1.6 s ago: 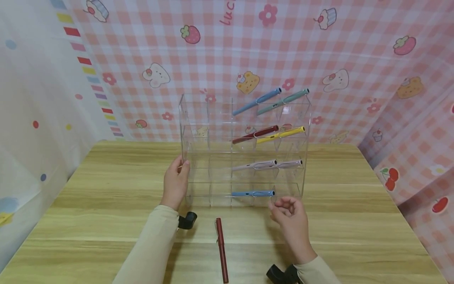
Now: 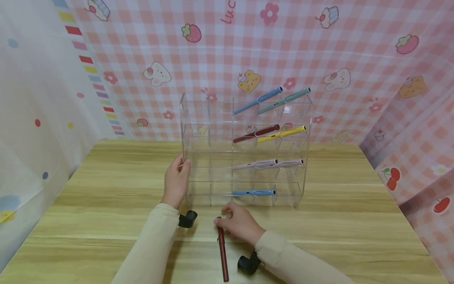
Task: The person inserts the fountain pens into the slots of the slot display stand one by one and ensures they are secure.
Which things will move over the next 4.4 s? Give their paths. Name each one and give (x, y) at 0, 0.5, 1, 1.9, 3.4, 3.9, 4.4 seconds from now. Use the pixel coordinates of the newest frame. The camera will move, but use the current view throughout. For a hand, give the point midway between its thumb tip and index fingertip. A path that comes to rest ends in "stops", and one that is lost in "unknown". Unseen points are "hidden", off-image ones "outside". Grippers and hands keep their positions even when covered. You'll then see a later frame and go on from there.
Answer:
dark red fountain pen: (223, 249) (223, 249) (223, 250) (225, 247) (266, 205) (284, 187) (301, 178)
right hand: (217, 213) (213, 219) (215, 224) (218, 216) (272, 179) (300, 169) (318, 166)

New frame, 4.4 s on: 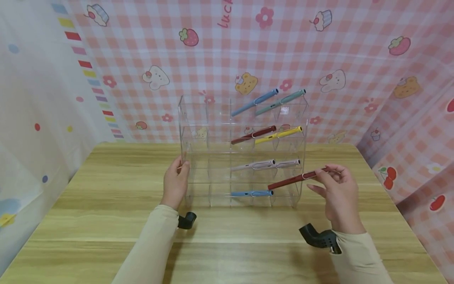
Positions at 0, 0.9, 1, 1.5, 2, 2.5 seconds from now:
dark red fountain pen: (298, 178) (293, 184) (290, 185) (281, 188) (278, 191) (277, 192)
right hand: (315, 166) (307, 177) (304, 178) (293, 183) (288, 186) (285, 188)

